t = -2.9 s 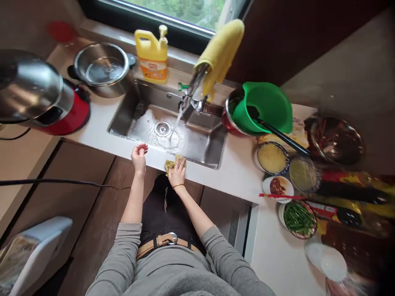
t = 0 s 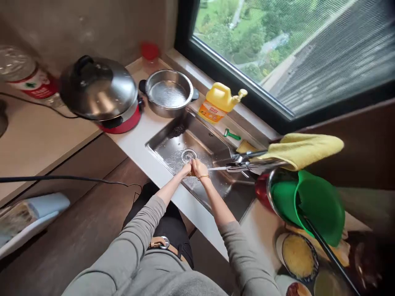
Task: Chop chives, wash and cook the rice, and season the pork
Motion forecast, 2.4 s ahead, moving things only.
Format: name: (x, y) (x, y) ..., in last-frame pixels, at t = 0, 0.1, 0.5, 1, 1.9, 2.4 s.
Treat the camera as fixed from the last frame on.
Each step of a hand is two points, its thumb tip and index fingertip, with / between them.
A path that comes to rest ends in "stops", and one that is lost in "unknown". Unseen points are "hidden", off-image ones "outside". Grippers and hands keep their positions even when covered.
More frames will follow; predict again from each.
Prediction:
small yellow-green dishcloth: (192, 168) (189, 165) (88, 164) outside outside (63, 133)
right hand: (192, 162)/(192, 164) (184, 161)/(185, 162) (84, 169)/(92, 165) outside outside (65, 137)/(63, 131)

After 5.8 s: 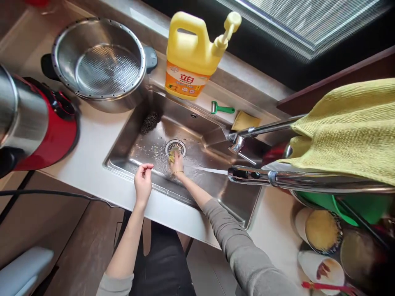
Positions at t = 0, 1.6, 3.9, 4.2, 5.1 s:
small yellow-green dishcloth: (173, 155) (203, 159) hidden outside (280, 278)
left hand: (149, 168)/(152, 167) (213, 151)/(209, 157) outside outside outside
right hand: (172, 161)/(173, 150) (207, 156)/(211, 158) unknown

